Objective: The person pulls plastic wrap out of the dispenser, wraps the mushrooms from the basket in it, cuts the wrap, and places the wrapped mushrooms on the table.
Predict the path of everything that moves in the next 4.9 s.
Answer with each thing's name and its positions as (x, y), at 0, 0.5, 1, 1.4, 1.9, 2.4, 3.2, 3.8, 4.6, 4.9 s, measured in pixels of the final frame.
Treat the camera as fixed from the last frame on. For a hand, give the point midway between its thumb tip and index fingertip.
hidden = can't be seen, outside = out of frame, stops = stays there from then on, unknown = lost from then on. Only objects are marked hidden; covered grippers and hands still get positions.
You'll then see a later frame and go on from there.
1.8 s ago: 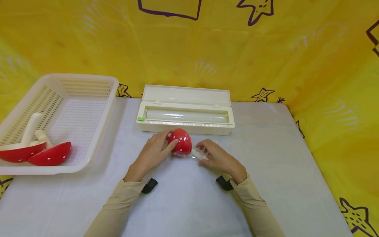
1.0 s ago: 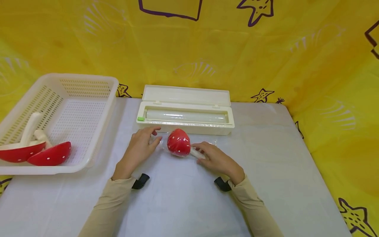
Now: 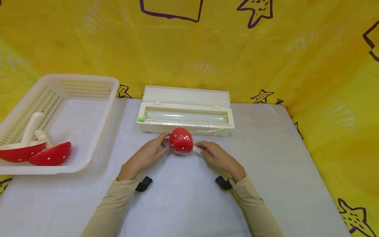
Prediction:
red toy mushroom with white stem: (183, 142) (180, 145) (174, 167) stops
green slide cutter: (141, 120) (141, 120) (141, 120) (141, 120) (141, 120) (141, 120) (141, 120) (150, 120) stops
clear plastic wrap sheet: (185, 138) (185, 138) (174, 150) stops
left hand: (167, 142) (158, 132) (143, 120) stops
right hand: (196, 149) (197, 147) (189, 138) (179, 130) (153, 122) (141, 119) (138, 120) (148, 120) (150, 121) (151, 121)

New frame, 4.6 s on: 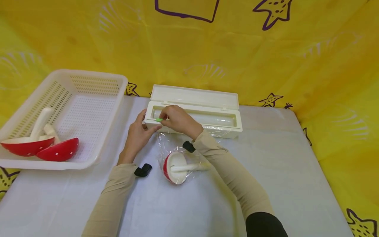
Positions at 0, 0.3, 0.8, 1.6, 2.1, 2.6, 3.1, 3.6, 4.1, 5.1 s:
green slide cutter: (159, 120) (160, 120) (156, 119) (150, 119) (153, 119) (157, 119) (177, 121) (193, 123) (197, 123) (219, 125)
right hand: (157, 120) (158, 120) (153, 120) (148, 119) (151, 121) (156, 121) (174, 123) (191, 124) (196, 125) (220, 127)

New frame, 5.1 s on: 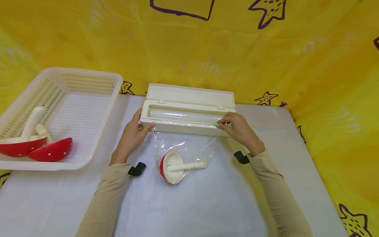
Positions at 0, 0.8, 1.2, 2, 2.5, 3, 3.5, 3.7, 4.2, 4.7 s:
green slide cutter: (216, 124) (235, 125) stops
clear plastic wrap sheet: (182, 149) (182, 149) (182, 149) (188, 152) (188, 154) (188, 156) (191, 157) (191, 157) (191, 157) (194, 160)
left hand: (146, 115) (146, 116) (144, 126) (153, 130) (157, 136) (157, 155) (165, 157) (164, 161) (161, 157) (172, 155)
right hand: (216, 126) (235, 128) (235, 130) (224, 133) (219, 138) (215, 143) (210, 148) (209, 149) (207, 149) (210, 151)

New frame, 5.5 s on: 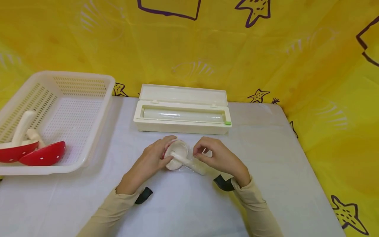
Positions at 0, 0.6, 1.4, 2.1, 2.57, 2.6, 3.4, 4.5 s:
red toy mushroom with white stem: (178, 156) (179, 152) (179, 153) (179, 146) (181, 142) (181, 142) (183, 142) (188, 151)
clear plastic wrap sheet: (184, 158) (182, 154) (181, 157) (180, 147) (180, 144) (180, 144) (183, 143) (185, 152)
left hand: (172, 148) (171, 152) (166, 146) (166, 143) (169, 147) (169, 148) (172, 148) (179, 157)
right hand: (193, 157) (189, 164) (186, 160) (188, 154) (192, 151) (191, 151) (190, 145) (188, 149)

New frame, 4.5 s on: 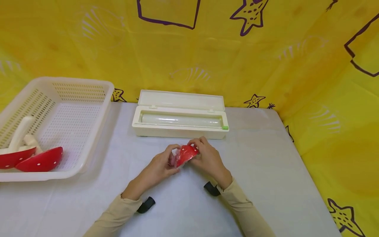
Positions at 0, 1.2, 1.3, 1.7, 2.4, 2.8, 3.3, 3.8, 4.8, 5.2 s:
red toy mushroom with white stem: (186, 155) (225, 152) (230, 151) (245, 142) (254, 140) stops
clear plastic wrap sheet: (184, 155) (222, 154) (226, 153) (242, 143) (249, 143) (254, 142) stops
left hand: (177, 161) (163, 145) (160, 141) (146, 126) (147, 122) (148, 126) (149, 126) (149, 127) (148, 120) (148, 117)
right hand: (186, 153) (219, 154) (225, 152) (242, 143) (221, 127) (205, 129) (205, 128) (206, 125) (209, 125) (209, 119)

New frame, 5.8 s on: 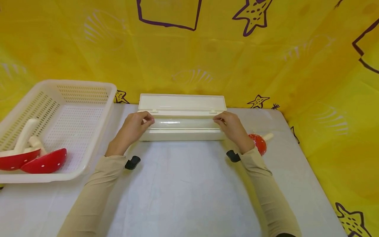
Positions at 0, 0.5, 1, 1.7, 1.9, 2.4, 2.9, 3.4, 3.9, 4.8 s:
cream plastic wrap dispenser: (182, 121) (182, 120) (182, 120) (182, 125) (182, 124) (182, 125) (182, 124) (182, 124) (182, 124) (182, 131)
clear plastic wrap sheet: (184, 122) (184, 120) (184, 118) (184, 116) (184, 115) (184, 114) (184, 110) (184, 105) stops
left hand: (150, 121) (150, 118) (149, 113) (148, 107) (148, 105) (147, 102) (145, 96) (141, 87) (138, 80) (135, 77)
right hand: (212, 121) (213, 118) (215, 113) (217, 109) (217, 108) (218, 106) (220, 100) (223, 92) (226, 85) (232, 83)

